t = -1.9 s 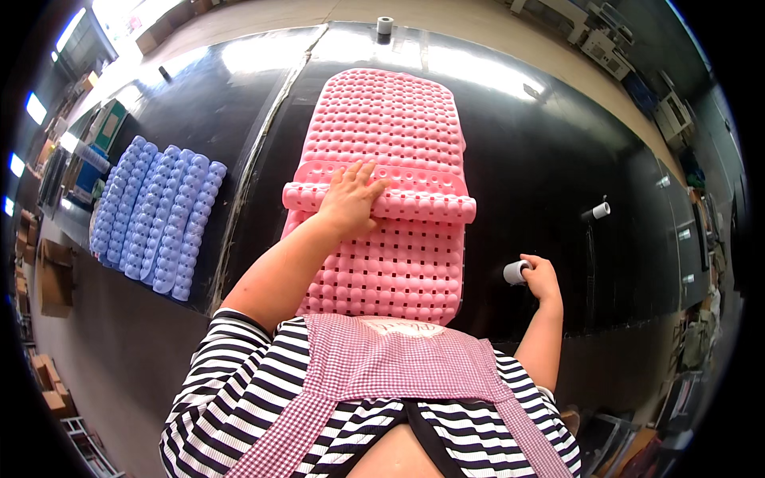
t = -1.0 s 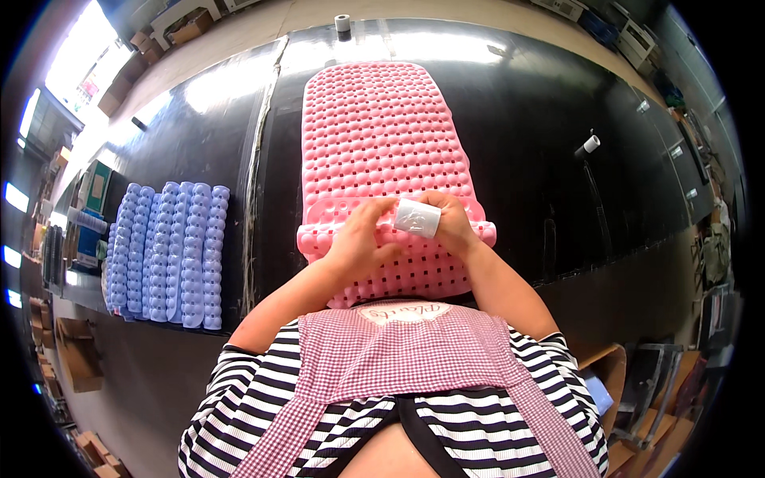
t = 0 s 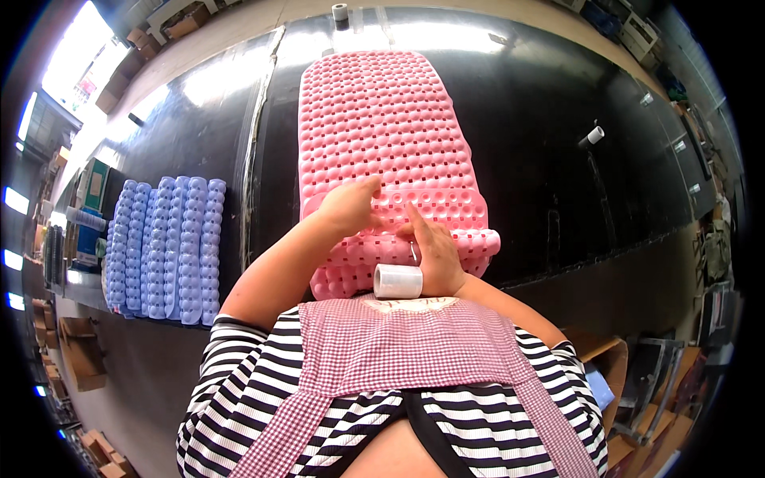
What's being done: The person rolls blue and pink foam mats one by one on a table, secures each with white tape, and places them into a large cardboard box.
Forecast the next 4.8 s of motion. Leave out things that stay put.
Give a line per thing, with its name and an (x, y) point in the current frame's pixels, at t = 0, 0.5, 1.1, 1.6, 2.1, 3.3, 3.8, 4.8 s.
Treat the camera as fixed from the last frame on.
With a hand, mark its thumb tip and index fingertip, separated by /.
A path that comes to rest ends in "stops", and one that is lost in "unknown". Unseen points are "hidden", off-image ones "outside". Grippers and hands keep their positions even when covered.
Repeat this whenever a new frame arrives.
pink foam mat: (397, 243) (391, 196) (387, 135) (386, 181) (374, 131) (201, 162) (143, 240) (141, 243)
white tape roll: (398, 281) (398, 167) (398, 130) (405, 233) (386, 123) (536, 207) (547, 215) (540, 210)
left hand: (379, 219)/(376, 200) (371, 222)/(372, 176) (370, 160)/(377, 132) (373, 201)/(370, 183) (368, 160)/(368, 146) (220, 182)/(204, 172) (169, 244)/(162, 240) (321, 256)/(311, 234)
right hand: (390, 272)/(411, 202) (395, 173)/(388, 165) (393, 128)/(386, 127) (399, 242)/(395, 212) (383, 120)/(377, 126) (540, 204)/(535, 201) (555, 211)/(550, 215) (481, 238)/(481, 230)

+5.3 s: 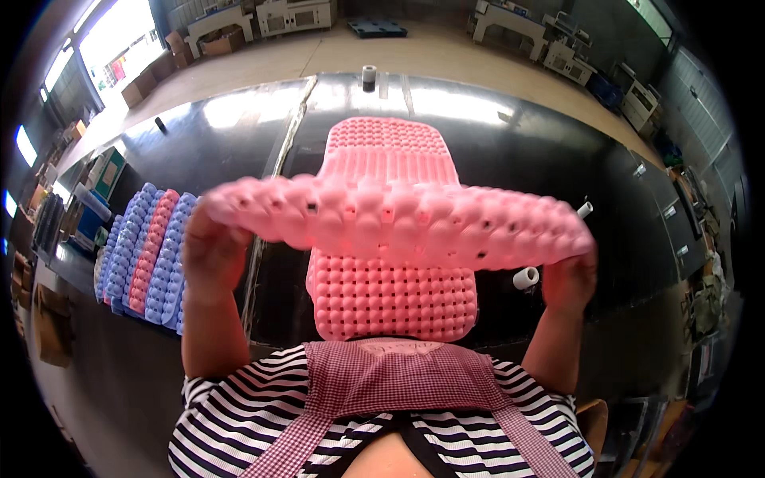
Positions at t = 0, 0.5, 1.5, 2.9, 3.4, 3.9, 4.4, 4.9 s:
pink foam mat: (392, 215) (406, 196) (389, 218) (387, 212) (386, 200) (382, 192) (382, 185) (387, 222)
left hand: (237, 229)/(238, 207) (298, 63)/(324, 72) (353, 311)/(356, 305) (350, 284)/(350, 279) (351, 255)/(355, 244) (384, 238)/(369, 204) (378, 215)/(372, 192) (382, 284)/(381, 269)
right hand: (574, 256)/(561, 227) (530, 91)/(500, 86) (436, 309)/(437, 303) (435, 283)/(435, 279) (440, 258)/(432, 243) (421, 239)/(426, 204) (413, 229)/(418, 218) (426, 279)/(432, 271)

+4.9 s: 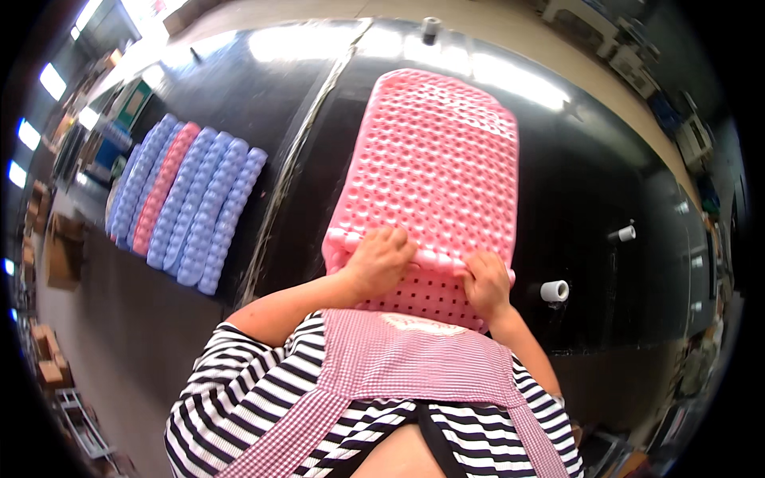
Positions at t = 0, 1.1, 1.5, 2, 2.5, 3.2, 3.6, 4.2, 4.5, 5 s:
white tape roll: (555, 290) (555, 290) (555, 290) (555, 290) (555, 290) (529, 269) (458, 248) (420, 289) (419, 309) (443, 214)
pink foam mat: (430, 197) (441, 157) (437, 205) (432, 206) (442, 190) (426, 249) (420, 259) (421, 261) (422, 271) (424, 223)
left hand: (409, 263)/(411, 246) (439, 173)/(442, 160) (431, 238)/(440, 220) (441, 254)/(458, 232) (442, 217)/(457, 178) (426, 274)/(438, 240) (410, 281)/(419, 246) (431, 252)/(428, 245) (409, 246)/(407, 230) (399, 242)/(406, 196)
right hand: (457, 269)/(466, 261) (456, 193)/(461, 169) (459, 243)/(458, 222) (469, 205)/(470, 181) (567, 270)/(572, 257) (540, 259)/(536, 252) (453, 241)/(452, 239) (416, 275)/(436, 233) (410, 295)/(447, 236) (433, 217)/(433, 204)

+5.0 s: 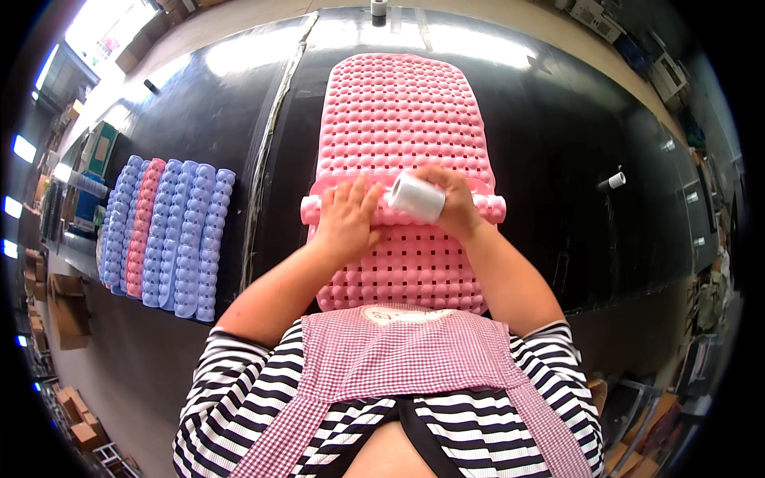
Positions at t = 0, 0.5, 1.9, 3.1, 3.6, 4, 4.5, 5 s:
white tape roll: (416, 197) (407, 159) (426, 162) (399, 189) (561, 257) (557, 259) stops
pink foam mat: (402, 209) (403, 166) (408, 164) (393, 119) (202, 162) (142, 216) (140, 225) (140, 225)
pink foam mat: (403, 161) (403, 161) (403, 161) (403, 161) (403, 161) (403, 161) (403, 161) (402, 203)
left hand: (379, 233)/(378, 185) (385, 173)/(381, 157) (389, 183)/(390, 161) (385, 137)/(384, 120) (225, 163)/(215, 160) (160, 225)/(149, 216) (345, 267)/(314, 239) (335, 261)/(330, 240)
right hand: (407, 202)/(404, 189) (404, 162)/(399, 149) (422, 160)/(416, 154) (396, 204)/(384, 192) (562, 252)/(563, 255) (565, 248)/(562, 259) (476, 279)/(501, 257) (487, 268)/(484, 263)

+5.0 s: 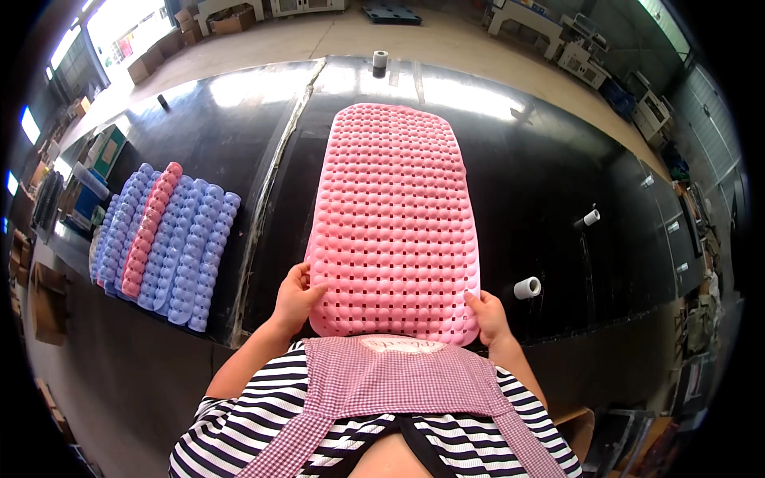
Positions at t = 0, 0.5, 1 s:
pink foam mat: (394, 215) (400, 213) (394, 198)
left hand: (327, 284)/(323, 267) (198, 199)/(191, 175) (291, 113)/(312, 134)
right hand: (465, 297)/(463, 293) (621, 304)/(626, 218) (501, 145)/(478, 149)

